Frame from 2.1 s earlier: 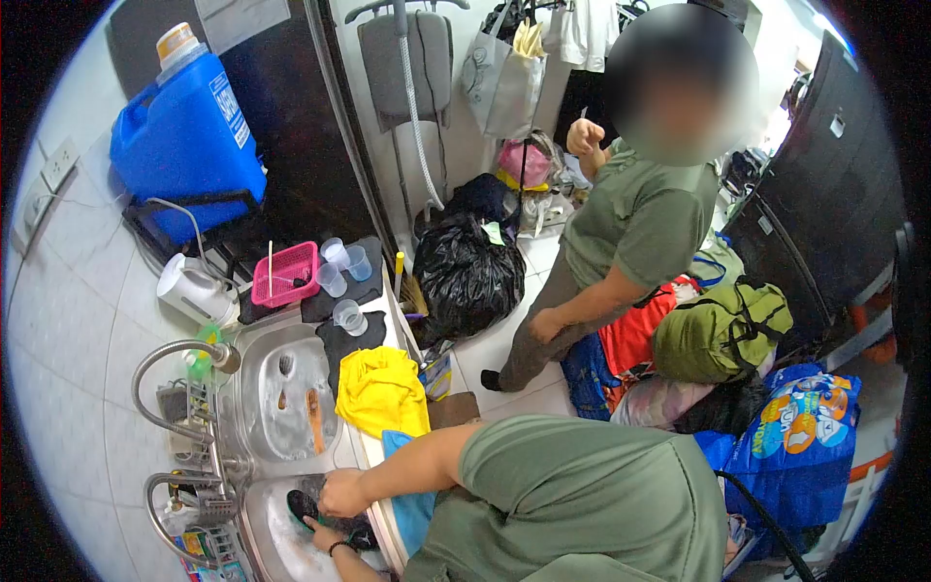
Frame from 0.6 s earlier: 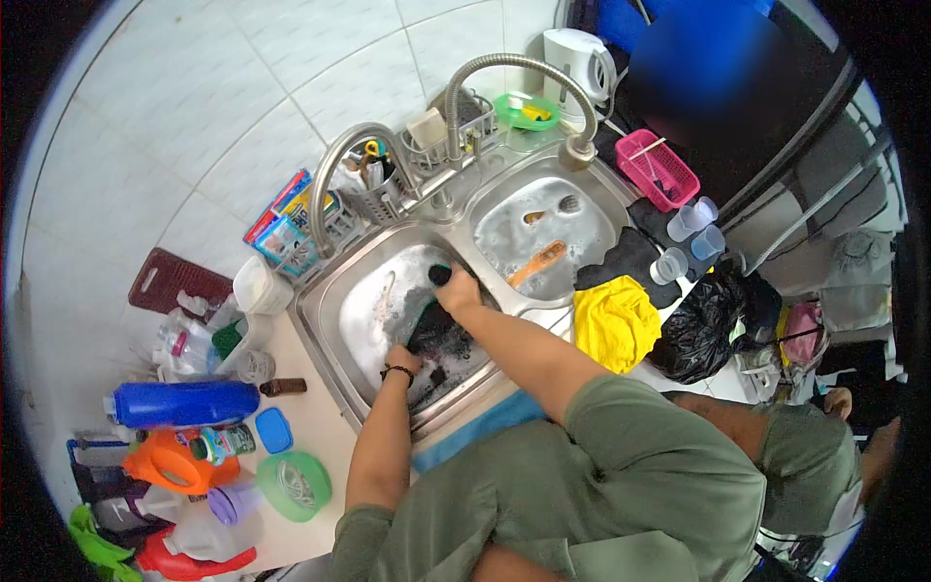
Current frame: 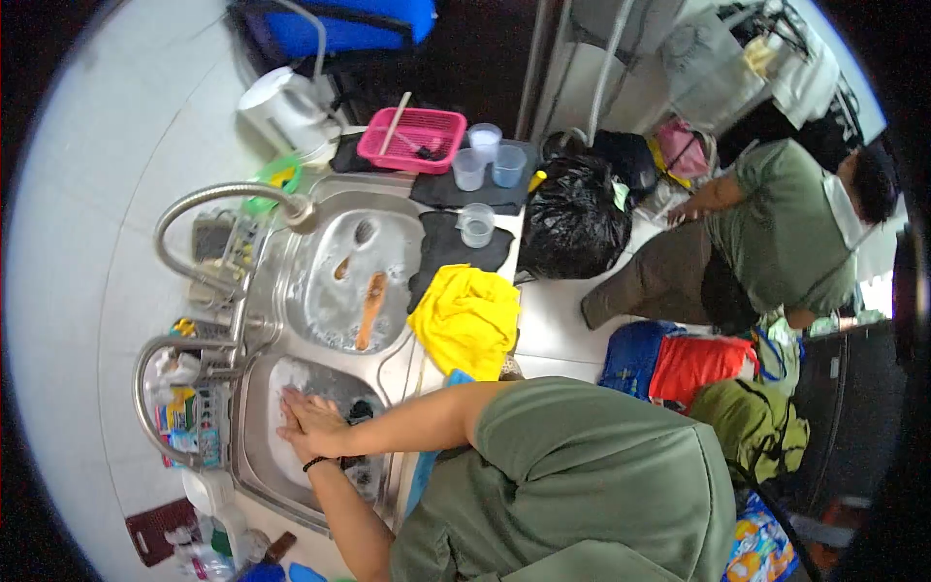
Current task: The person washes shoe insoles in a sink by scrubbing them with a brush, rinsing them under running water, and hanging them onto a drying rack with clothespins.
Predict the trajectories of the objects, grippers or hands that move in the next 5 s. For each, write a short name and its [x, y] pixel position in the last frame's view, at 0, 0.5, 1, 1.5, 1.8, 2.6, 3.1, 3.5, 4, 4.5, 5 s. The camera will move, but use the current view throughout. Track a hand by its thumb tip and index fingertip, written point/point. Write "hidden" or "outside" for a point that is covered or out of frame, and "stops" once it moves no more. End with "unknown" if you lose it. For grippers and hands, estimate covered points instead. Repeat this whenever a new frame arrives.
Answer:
black and teal insole: [337, 425] [316, 442] [307, 437] [327, 439] [334, 439] [265, 417] [277, 435] [288, 440] [294, 434] [274, 428] [264, 413]
left hand: [284, 408]/[302, 397] [291, 407]/[295, 410] [264, 402]/[287, 419] [302, 440]/[290, 454] [332, 428]/[309, 420] [236, 451]/[243, 441] [253, 412]/[254, 417] [251, 407]/[264, 408] [235, 428]/[260, 431] [233, 424]/[243, 420] [256, 433]/[248, 431]
right hand: [282, 433]/[295, 385] [314, 463]/[321, 460] [302, 451]/[305, 440] [304, 384]/[314, 373] [283, 433]/[280, 429] [276, 415]/[257, 395] [278, 433]/[269, 429] [302, 463]/[296, 457] [288, 437]/[295, 427] [294, 458]/[269, 417] [282, 406]/[279, 396]

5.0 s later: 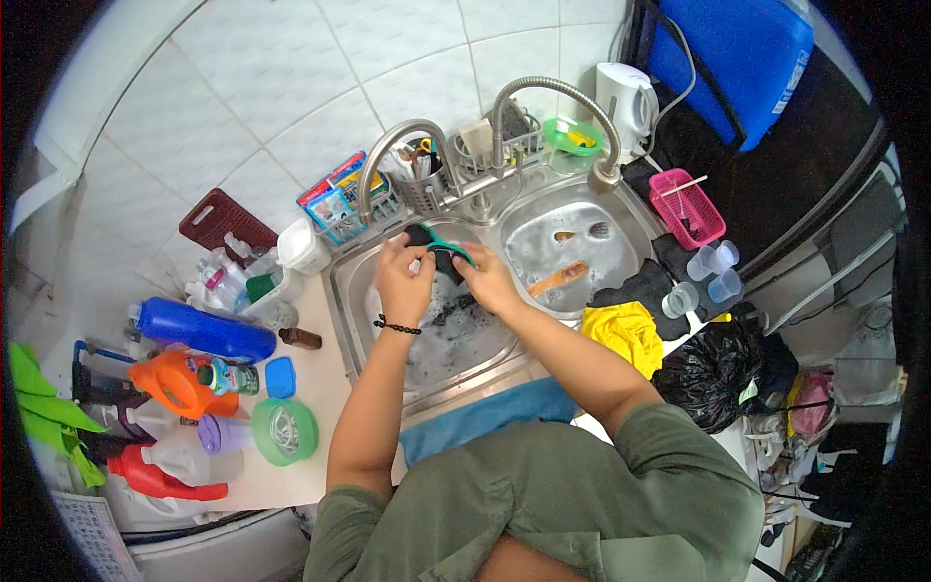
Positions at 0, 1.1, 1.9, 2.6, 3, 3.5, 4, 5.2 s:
black and teal insole: [442, 253] [421, 265] [394, 281] [403, 281] [389, 272] [412, 280] [422, 265] [416, 289]
left hand: [429, 255]/[422, 249] [388, 239]/[389, 238] [372, 257]/[384, 254] [412, 243]/[409, 237] [392, 216]/[399, 227] [400, 220]/[410, 236] [371, 261]/[359, 240] [377, 243]/[395, 239]
right hand: [455, 264]/[457, 257] [452, 231]/[460, 221] [383, 238]/[386, 238] [398, 292]/[395, 282] [378, 291]/[386, 279] [393, 291]/[407, 272] [443, 239]/[436, 237] [391, 242]/[399, 241]

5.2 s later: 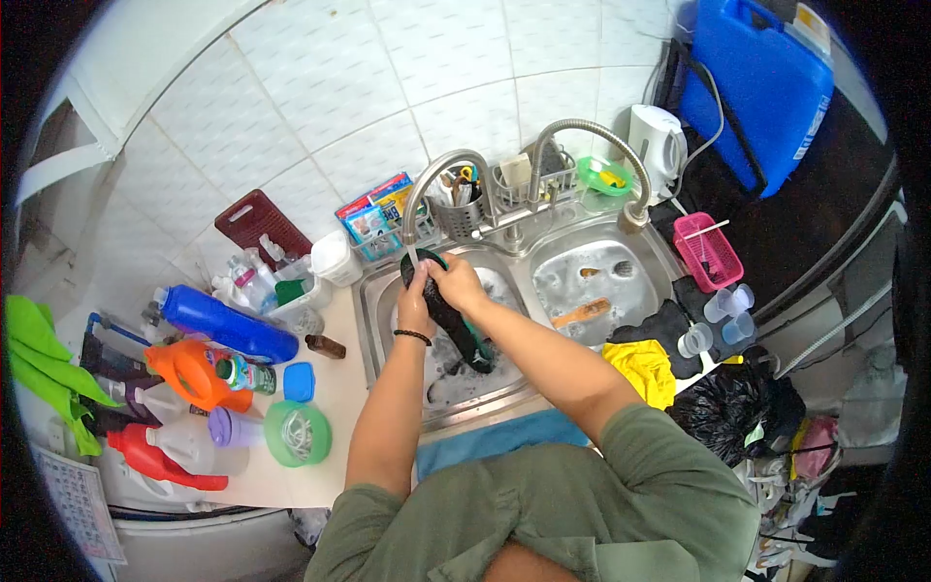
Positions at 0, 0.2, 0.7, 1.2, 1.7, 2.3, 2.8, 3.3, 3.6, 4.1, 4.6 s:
black and teal insole: [447, 311] [443, 312] [438, 277] [445, 284] [421, 295] [435, 282] [433, 290] [430, 277] [444, 293] [459, 274] [455, 305]
left hand: [414, 263]/[431, 261] [416, 260]/[423, 259] [400, 284]/[418, 280] [444, 250]/[435, 246] [422, 236]/[427, 259] [438, 245]/[430, 232] [429, 230]/[425, 253] [415, 252]/[412, 247] [425, 249]/[436, 253] [378, 257]/[406, 240] [430, 246]/[446, 254]
right hand: [427, 264]/[434, 264] [435, 282]/[444, 264] [453, 277]/[449, 251] [457, 282]/[456, 271] [409, 317]/[416, 316] [421, 306]/[417, 298] [419, 301]/[434, 296] [430, 289]/[433, 276] [446, 263]/[448, 261] [391, 272]/[391, 252] [478, 232]/[477, 230]

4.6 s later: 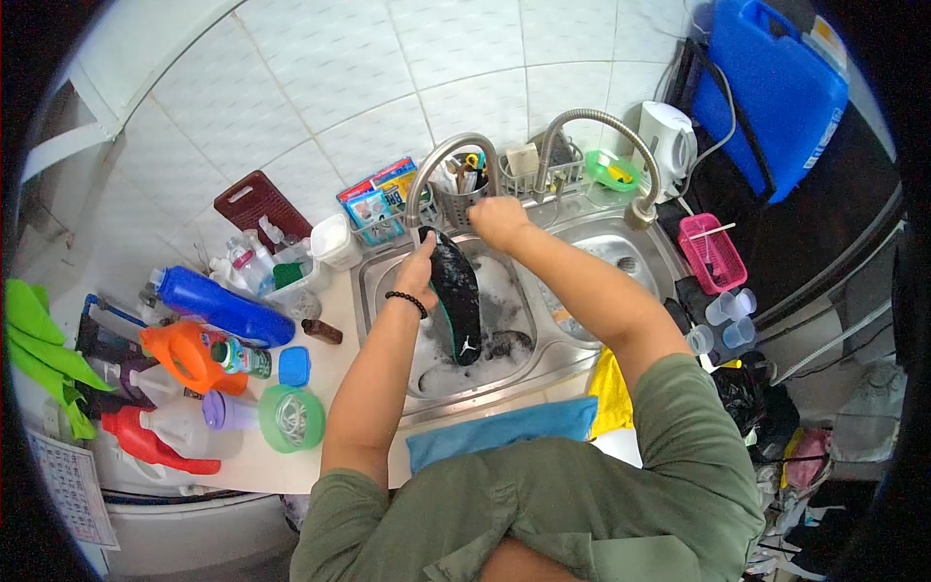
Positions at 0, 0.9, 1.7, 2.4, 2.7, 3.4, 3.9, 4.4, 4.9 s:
black and teal insole: [455, 294] [449, 292] [453, 310] [455, 335] [448, 340] [369, 285] [195, 292] [74, 440] [42, 404]
left hand: [432, 233]/[448, 242] [443, 265]/[447, 267] [456, 230]/[452, 274] [419, 268]/[439, 279] [405, 299]/[426, 308] [300, 262]/[345, 245] [89, 284]/[102, 277] unknown
right hand: [482, 221]/[481, 218] [452, 312]/[461, 270] [437, 334]/[438, 326] [449, 328]/[455, 323] [454, 343]/[455, 333] [369, 308]/[379, 297] [69, 273]/[93, 241] unknown

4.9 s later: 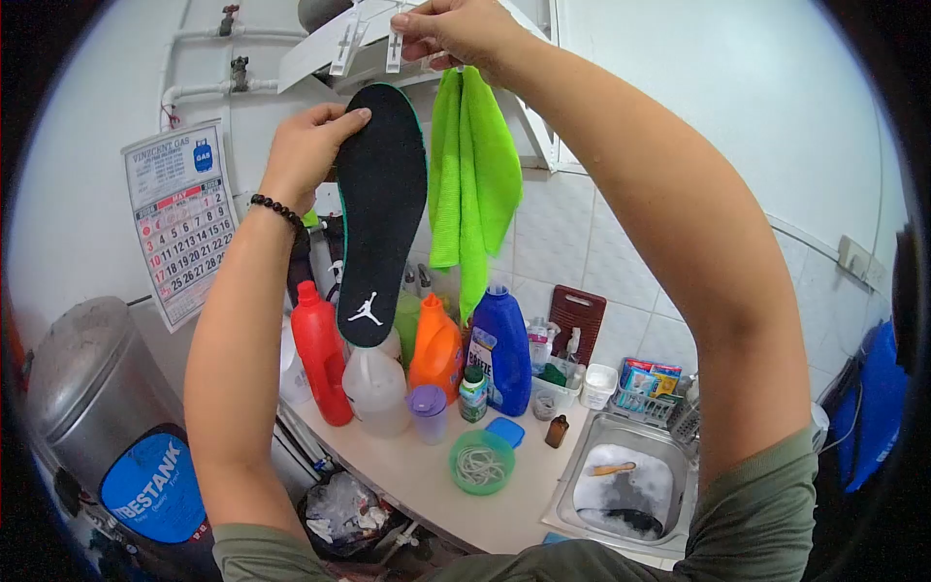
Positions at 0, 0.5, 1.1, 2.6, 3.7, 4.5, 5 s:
black and teal insole: [378, 215] [416, 197] [406, 281] stops
black and teal insole: [626, 521] [626, 521] [626, 521] [611, 479] [628, 482] [625, 472] [629, 482]
wooden scrub brush with white bristles: [611, 470] [611, 470] [611, 470] [629, 477] [648, 469] [637, 478] [648, 483]
white plastic clothespin: [394, 48] [432, 59] hidden hidden hidden hidden hidden
left hand: [365, 116]/[362, 125] [408, 82]/[400, 87] [547, 493]/[552, 476] [617, 463]/[623, 465] [632, 461]/[641, 470] [612, 443]/[633, 450] [625, 471]/[640, 486]
right hand: [392, 21]/[398, 36] [431, 29]/[451, 48] [654, 461]/[655, 454] [635, 489]/[636, 476] [644, 480]/[654, 464] [640, 495]/[648, 477] [642, 482]/[642, 485]

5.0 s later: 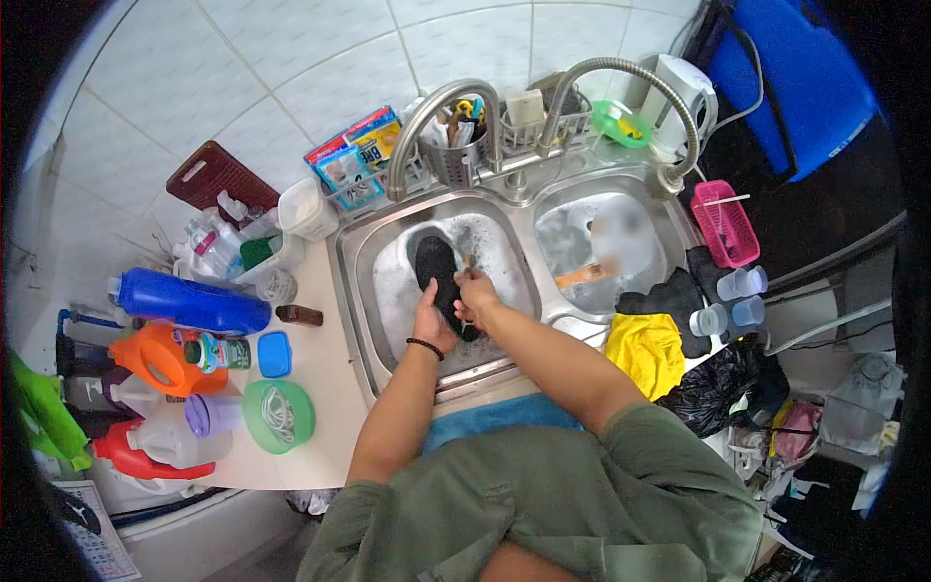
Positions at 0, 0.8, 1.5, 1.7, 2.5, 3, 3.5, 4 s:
black and teal insole: [442, 281] [413, 290] [438, 293] [422, 283] [430, 288] [443, 290] [433, 298] [450, 292]
wooden scrub brush with white bristles: [468, 265] [439, 311] [489, 251] [445, 296] [454, 278] [468, 263] [445, 274] [463, 231]
left hand: [423, 278]/[455, 283] [392, 279]/[422, 267] [429, 300]/[439, 295] [416, 294]/[431, 287] [420, 284]/[429, 282] [452, 293]/[434, 273] [411, 269]/[436, 263] [429, 258]/[446, 256]
right hand: [456, 275]/[462, 271] [458, 324]/[449, 300] [489, 268]/[494, 243] [468, 321]/[454, 289] [469, 290]/[469, 272] [483, 271]/[483, 261] [459, 286]/[454, 265] [472, 253]/[473, 229]

